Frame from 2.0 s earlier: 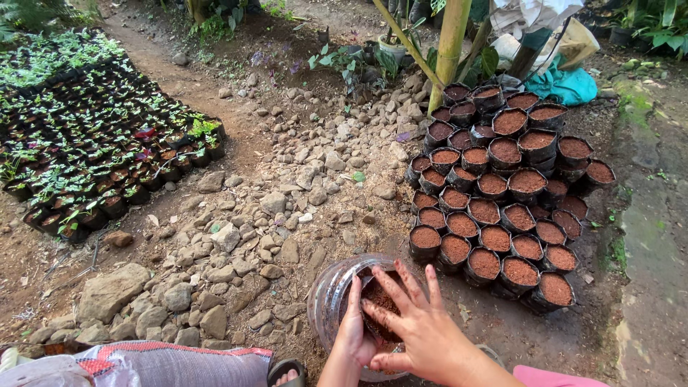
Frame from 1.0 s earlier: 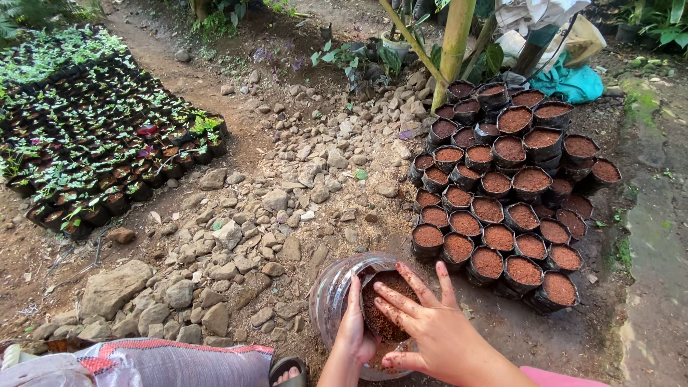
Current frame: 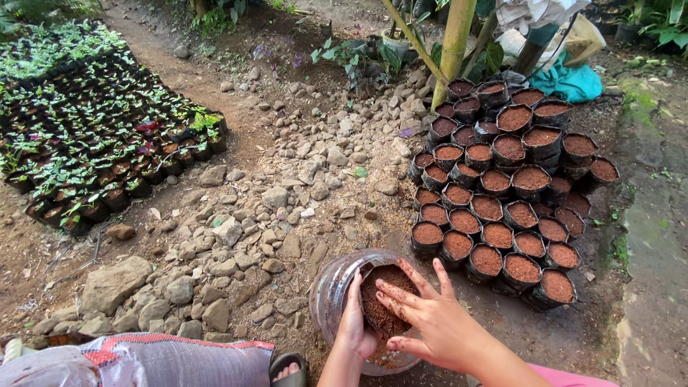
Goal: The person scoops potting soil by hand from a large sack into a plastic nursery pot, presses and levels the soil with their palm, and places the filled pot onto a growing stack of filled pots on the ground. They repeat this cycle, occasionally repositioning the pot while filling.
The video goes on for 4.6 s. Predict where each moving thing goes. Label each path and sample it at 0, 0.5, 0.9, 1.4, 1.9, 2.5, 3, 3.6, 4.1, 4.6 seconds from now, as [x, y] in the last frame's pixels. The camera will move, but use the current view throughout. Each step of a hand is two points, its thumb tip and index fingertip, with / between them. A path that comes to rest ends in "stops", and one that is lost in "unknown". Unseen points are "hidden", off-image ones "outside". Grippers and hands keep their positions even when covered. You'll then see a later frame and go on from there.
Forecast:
left hand: [355, 276]/[384, 274] [345, 276]/[375, 271] [345, 278]/[374, 272] [350, 279]/[380, 272] [344, 280]/[368, 274] [348, 277]/[381, 275] [354, 276]/[387, 278] [358, 276]/[388, 277] [369, 278]/[393, 280] [369, 279]/[391, 282]
right hand: [388, 344]/[379, 293] [391, 360]/[387, 313] [404, 306]/[412, 297] [421, 277]/[424, 270] [407, 306]/[410, 271] [398, 304]/[403, 266] [393, 308]/[395, 270] [384, 327]/[381, 291] [394, 334]/[410, 322] [398, 330]/[413, 320]

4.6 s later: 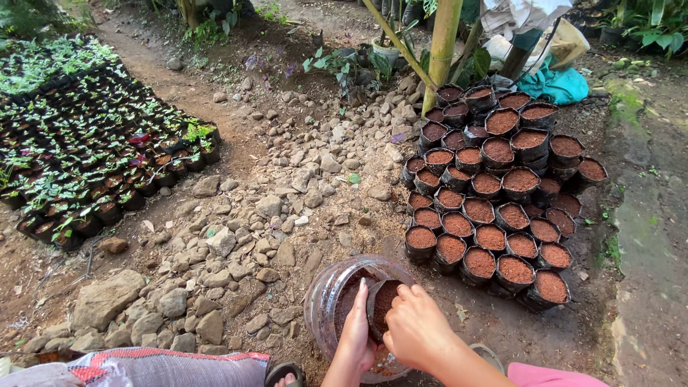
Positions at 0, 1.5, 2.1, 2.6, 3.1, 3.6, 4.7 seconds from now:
black nursery bag of reddish soil: [388, 309] [374, 292] [372, 294] [389, 309] [378, 300] [379, 303] [374, 295]
left hand: [360, 284]/[383, 287] [336, 286]/[368, 278] [334, 286]/[365, 283] [348, 285]/[383, 288] [340, 286]/[370, 283] [341, 286]/[377, 283] [337, 287]/[369, 282]
right hand: [389, 335]/[404, 324] [398, 306]/[387, 278] [385, 332]/[382, 288] [405, 268]/[405, 268] [406, 308]/[387, 278] [381, 346]/[372, 310] [395, 312]/[387, 280]

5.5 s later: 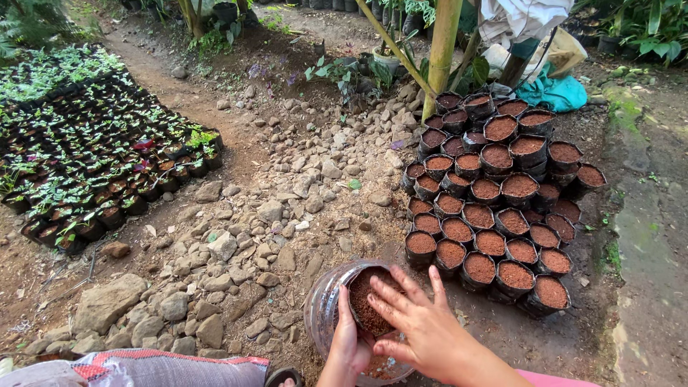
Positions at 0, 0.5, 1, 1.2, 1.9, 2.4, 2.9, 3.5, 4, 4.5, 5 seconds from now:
black nursery bag of reddish soil: [375, 301] [385, 304] [386, 307] [390, 315] [394, 317] [413, 320] [458, 325] [553, 306] [599, 251] [603, 257] [575, 240]
left hand: [340, 291]/[371, 285] [351, 292]/[378, 289] [356, 294]/[384, 296] [355, 294]/[380, 295] [363, 294]/[392, 298] [379, 296]/[401, 301] [423, 300]/[446, 310] [519, 324]/[497, 306] [580, 295]/[561, 265] [556, 321]/[545, 288] [519, 316]/[505, 292]
right hand: [378, 348]/[375, 298] [383, 340]/[390, 330] [381, 337]/[388, 329] [398, 304]/[397, 312] [399, 310]/[401, 303] [438, 304]/[431, 292] [492, 323]/[477, 304] [594, 309]/[573, 297] [625, 258]/[618, 251] [620, 265]/[613, 261] [597, 245]/[598, 239]

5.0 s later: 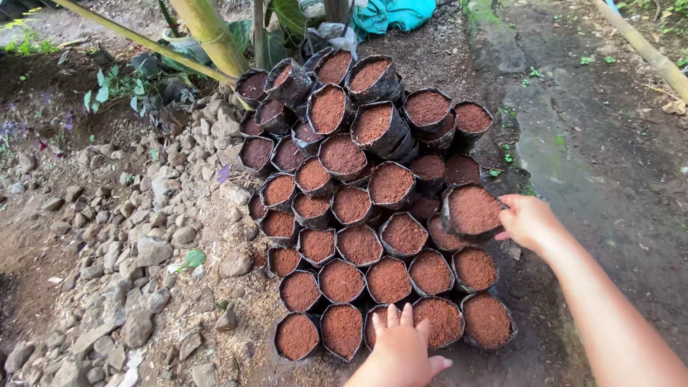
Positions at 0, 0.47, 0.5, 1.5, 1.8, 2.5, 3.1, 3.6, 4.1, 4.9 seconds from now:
black nursery bag of reddish soil: [473, 211] [466, 213] [464, 214] [460, 218] [493, 225] [476, 260] [475, 251] [479, 247] [471, 248] [455, 220]
left hand: [447, 366]/[422, 324] [497, 374]/[470, 316] [498, 372]/[470, 315] [493, 384]/[465, 329] outside/[468, 350] outside/[457, 332] [452, 383]/[447, 331] [458, 318]/[452, 297] [432, 295]/[425, 277] [467, 361]/[454, 305]
right hand: [499, 212]/[496, 197] [484, 216]/[487, 205] [481, 217]/[484, 206] [479, 222]/[477, 214] [510, 229]/[498, 225] [498, 244]/[496, 234] [455, 267]/[443, 261] [438, 244]/[424, 238] [470, 240]/[468, 247] [472, 221]/[468, 227]

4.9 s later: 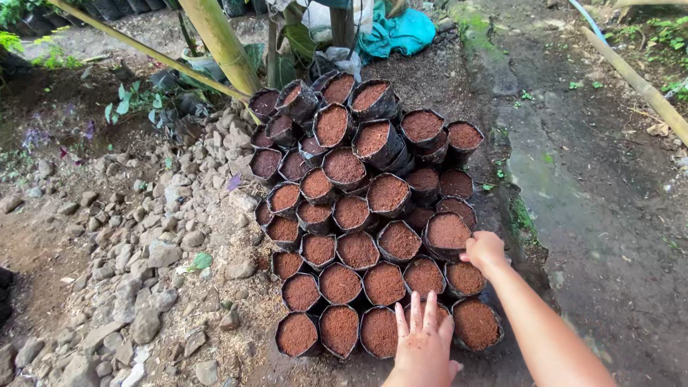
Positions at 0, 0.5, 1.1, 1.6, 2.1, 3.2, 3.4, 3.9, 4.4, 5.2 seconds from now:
left hand: [457, 370]/[445, 315] [444, 360]/[434, 310] outside unknown
right hand: [463, 233]/[460, 239] [460, 226]/[461, 232] outside unknown

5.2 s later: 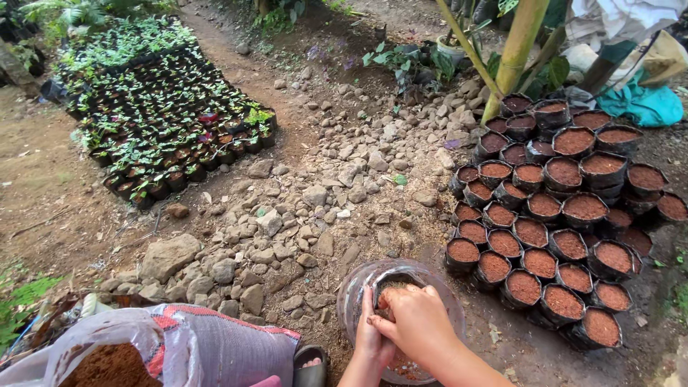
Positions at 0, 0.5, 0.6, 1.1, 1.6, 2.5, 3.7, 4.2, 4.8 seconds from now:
black nursery bag of rice husks: [396, 298] [398, 297] [403, 303] [416, 312] [429, 329] [436, 349] [410, 315] [417, 314] [408, 309]
left hand: [366, 280]/[399, 282] [370, 282]/[406, 280] [374, 285]/[410, 281] [389, 282]/[426, 283] [393, 295]/[425, 298] [415, 310]/[439, 318] [377, 279]/[405, 280] [383, 281]/[410, 281] [374, 281]/[397, 279]
right hand: [375, 322]/[387, 312] [384, 325]/[376, 304] [394, 339]/[393, 312] [414, 343]/[412, 332] [448, 331]/[472, 337] [427, 318]/[424, 313] [394, 328]/[393, 327] [384, 344]/[384, 341] [381, 349]/[379, 343]

